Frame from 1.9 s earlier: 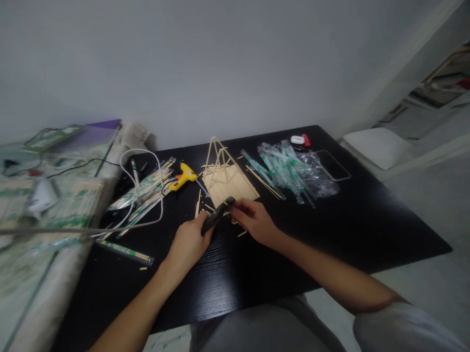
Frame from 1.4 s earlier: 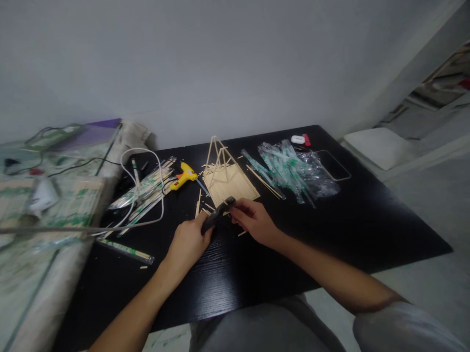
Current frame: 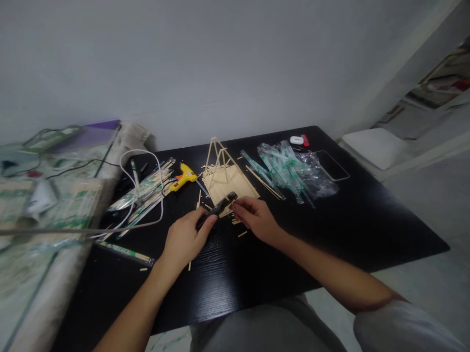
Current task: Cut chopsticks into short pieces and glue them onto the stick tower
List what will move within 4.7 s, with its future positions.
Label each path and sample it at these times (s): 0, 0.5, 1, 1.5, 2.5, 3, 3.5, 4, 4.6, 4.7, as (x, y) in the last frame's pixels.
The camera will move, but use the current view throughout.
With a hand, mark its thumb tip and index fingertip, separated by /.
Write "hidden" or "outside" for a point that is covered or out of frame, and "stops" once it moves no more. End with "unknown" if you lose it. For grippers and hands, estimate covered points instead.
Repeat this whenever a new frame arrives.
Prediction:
black cutting pliers: (219, 208) (219, 207) (219, 208) (218, 208) (219, 211) (218, 227) stops
wooden chopstick: (231, 201) (230, 200) (231, 201) (230, 201) (248, 227) (253, 246) (255, 243) (255, 244) (253, 240) (253, 240)
left hand: (211, 216)/(209, 219) (211, 216)/(207, 217) (211, 217)/(204, 224) (211, 216)/(203, 224) (208, 220)/(206, 220) (210, 232)/(216, 221) (202, 231)/(217, 221) (201, 233)/(218, 221) (209, 231)/(210, 227) (212, 229)/(209, 230)
right hand: (230, 205)/(232, 212) (231, 205)/(232, 210) (231, 204)/(232, 211) (230, 205)/(231, 213) (232, 212)/(233, 224) (242, 216)/(240, 229) (235, 216)/(241, 220) (235, 215)/(243, 220) (240, 197)/(221, 211) (240, 196)/(221, 211)

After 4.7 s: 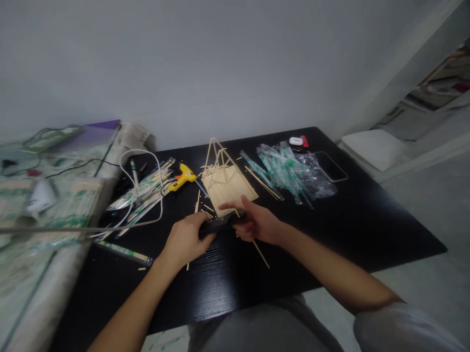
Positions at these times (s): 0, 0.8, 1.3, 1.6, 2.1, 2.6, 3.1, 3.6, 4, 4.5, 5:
black cutting pliers: (219, 224) (215, 212) (217, 212) (217, 212) (217, 214) (216, 215) (215, 214) (219, 221) (220, 222) (219, 221) (216, 216)
wooden chopstick: (252, 240) (228, 201) (227, 203) (225, 204) (224, 206) (223, 207) (223, 206) (248, 247) (249, 251) (248, 253) (250, 247)
left hand: (211, 229)/(208, 230) (211, 219)/(203, 221) (212, 220)/(206, 219) (212, 221)/(206, 220) (212, 221)/(208, 219) (210, 223)/(207, 223) (211, 222)/(207, 225) (213, 224)/(208, 235) (213, 223)/(206, 237) (213, 222)/(205, 238) (211, 217)/(201, 233)
right hand: (238, 197)/(220, 210) (231, 208)/(232, 206) (229, 211)/(231, 209) (229, 211)/(232, 211) (230, 210)/(233, 219) (230, 212)/(234, 222) (229, 212)/(229, 217) (232, 230)/(225, 215) (232, 230)/(222, 214) (230, 229)/(222, 213) (232, 224)/(223, 203)

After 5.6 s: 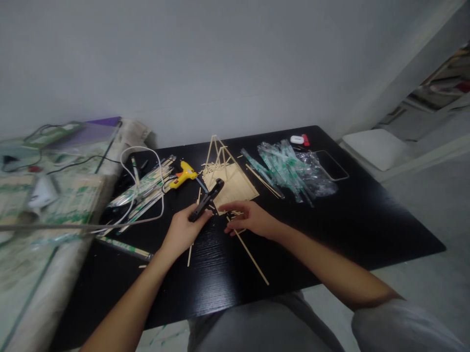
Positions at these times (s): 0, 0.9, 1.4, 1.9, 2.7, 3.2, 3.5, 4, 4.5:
black cutting pliers: (207, 199) (206, 198) (198, 197) (200, 201) (191, 191) (213, 200) (207, 199) (209, 203) (217, 210)
wooden chopstick: (247, 250) (244, 241) (243, 240) (243, 241) (249, 226) (253, 225) (261, 211) hidden hidden
wooden chopstick: (190, 253) (190, 253) (190, 253) (191, 242) (202, 234) (210, 254) (218, 234) (235, 207) (237, 212)
left hand: (211, 211)/(207, 214) (209, 211)/(205, 214) (197, 211)/(191, 213) (200, 215)/(193, 218) (199, 207)/(190, 215) (221, 219)/(210, 228) (217, 215)/(211, 229) (209, 213)/(208, 209) (214, 219)/(212, 221)
right hand: (227, 228)/(219, 211) (227, 219)/(228, 209) (226, 218)/(228, 210) (225, 219)/(228, 213) (225, 219)/(224, 217) (214, 257)/(205, 251) (229, 231)/(220, 233) (237, 209)/(227, 203) (233, 210)/(227, 208)

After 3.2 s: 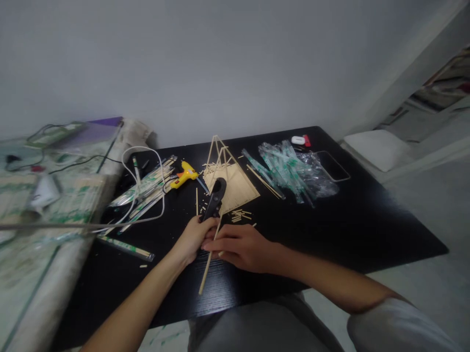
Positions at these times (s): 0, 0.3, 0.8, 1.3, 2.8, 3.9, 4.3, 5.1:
black cutting pliers: (214, 200) (208, 199) (209, 203) (218, 210) (222, 212) stops
wooden chopstick: (253, 226) (262, 212) hidden hidden hidden hidden hidden (256, 214)
wooden chopstick: (211, 254) (221, 234) (238, 208) (241, 213) (234, 205) hidden hidden hidden
left hand: (221, 219)/(211, 228) (218, 215)/(211, 229) (210, 213)/(209, 209) (215, 219)/(212, 221) (219, 221)/(219, 215) (219, 221)/(214, 225) (213, 223)/(211, 227) (214, 223)/(215, 221)
right hand: (215, 257)/(206, 251) (230, 231)/(221, 233) (238, 209)/(228, 203) (234, 210)/(228, 208) (236, 211)/(235, 213) (235, 211)/(235, 214) (234, 210)/(233, 213) (235, 210)/(237, 218)

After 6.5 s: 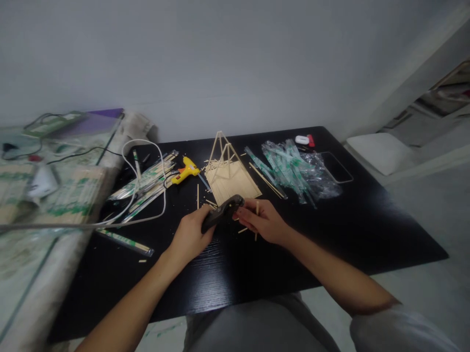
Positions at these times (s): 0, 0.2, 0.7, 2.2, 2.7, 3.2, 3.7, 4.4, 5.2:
black cutting pliers: (222, 213) (222, 214) (220, 213) (221, 212) (215, 203) (207, 202) (220, 207) (221, 207) (204, 196)
wooden chopstick: (257, 221) (257, 226) (256, 225) (257, 230) (257, 230) (254, 235) (256, 222) (255, 222) (253, 227)
wooden chopstick: hidden hidden (258, 225) (262, 234) (260, 232) (258, 243) (258, 235) stops
left hand: (212, 222)/(213, 223) (212, 223)/(216, 221) (211, 224)/(210, 227) (213, 223)/(212, 227) (217, 217)/(209, 227) (216, 212)/(215, 214) (209, 219)/(211, 206) (207, 218)/(208, 209) (215, 209)/(213, 216)

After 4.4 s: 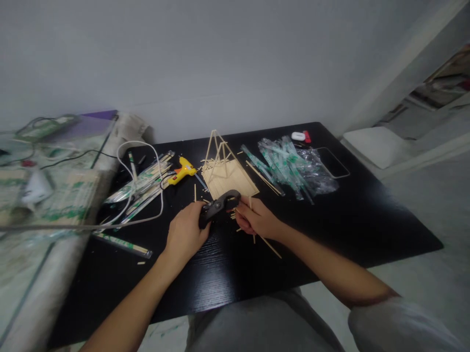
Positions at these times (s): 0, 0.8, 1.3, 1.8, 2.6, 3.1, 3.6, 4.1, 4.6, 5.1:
black cutting pliers: (218, 206) (200, 196) (209, 202) (190, 190) (200, 195) (209, 198) (192, 192) (173, 190) (169, 190) (209, 200)
wooden chopstick: (252, 220) (250, 225) (249, 235) (248, 236) (240, 237) (240, 241) (238, 234) (219, 213) (228, 205) (251, 185)
wooden chopstick: (258, 234) (255, 234) (252, 242) (234, 241) (233, 252) (239, 247) (234, 247) (227, 211) (229, 200) (250, 189)
left hand: (205, 218)/(206, 208) (211, 208)/(211, 216) (219, 218)/(217, 224) (206, 204)/(198, 216) (214, 210)/(206, 220) (218, 215)/(214, 218) (210, 205)/(203, 216) (197, 199)/(194, 201) (197, 198)/(194, 199) (218, 213)/(215, 214)
right hand: (232, 201)/(229, 212) (228, 206)/(228, 217) (220, 218)/(224, 231) (227, 202)/(225, 220) (224, 225)/(216, 220) (220, 233)/(213, 231) (226, 209)/(220, 217) (230, 207)/(220, 204) (232, 202)/(229, 198) (242, 190)/(240, 191)

